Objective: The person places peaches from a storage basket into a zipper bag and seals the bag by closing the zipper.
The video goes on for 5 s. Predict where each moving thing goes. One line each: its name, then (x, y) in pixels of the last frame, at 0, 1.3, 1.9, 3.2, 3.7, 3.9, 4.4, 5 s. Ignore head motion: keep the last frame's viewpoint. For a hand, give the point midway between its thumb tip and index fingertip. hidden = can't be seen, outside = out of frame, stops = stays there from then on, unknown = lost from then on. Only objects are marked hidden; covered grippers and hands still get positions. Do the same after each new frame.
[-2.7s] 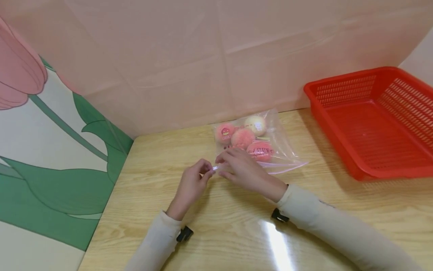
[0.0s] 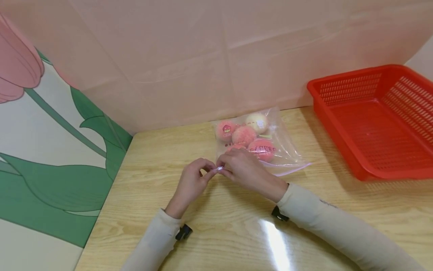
right hand: (226, 171) (228, 172) (230, 171) (232, 172) (234, 172) stops

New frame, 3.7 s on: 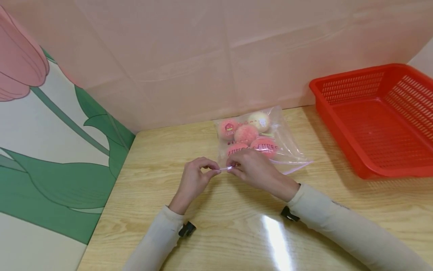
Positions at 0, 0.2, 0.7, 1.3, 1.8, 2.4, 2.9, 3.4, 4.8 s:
right hand: (236, 170) (237, 170) (237, 169) (238, 168) (240, 168) (244, 167) (246, 165) (248, 166) (255, 165)

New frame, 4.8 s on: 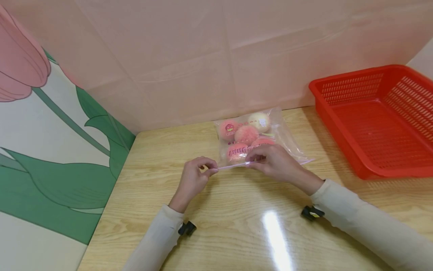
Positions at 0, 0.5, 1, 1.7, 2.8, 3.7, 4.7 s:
right hand: (255, 166) (258, 165) (261, 164) (264, 164) (268, 163) (269, 164) (277, 164)

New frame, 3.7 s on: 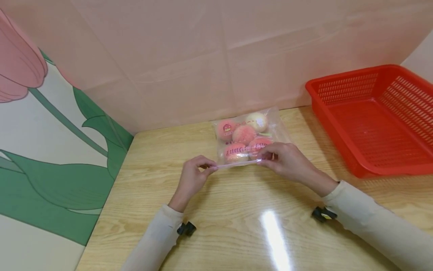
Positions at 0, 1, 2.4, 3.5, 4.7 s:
right hand: (267, 163) (274, 163) (282, 160) (285, 160) (293, 159)

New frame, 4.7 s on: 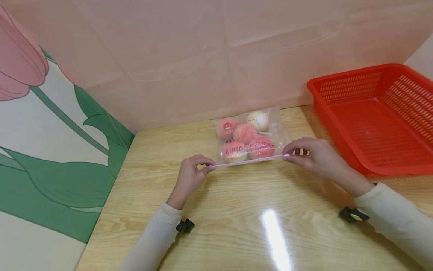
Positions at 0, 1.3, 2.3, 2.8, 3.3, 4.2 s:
left hand: (224, 166) (223, 166) (219, 164) (219, 167) (221, 179) (227, 188)
right hand: (293, 158) (301, 160) (305, 158) (306, 162) (308, 173) (304, 180)

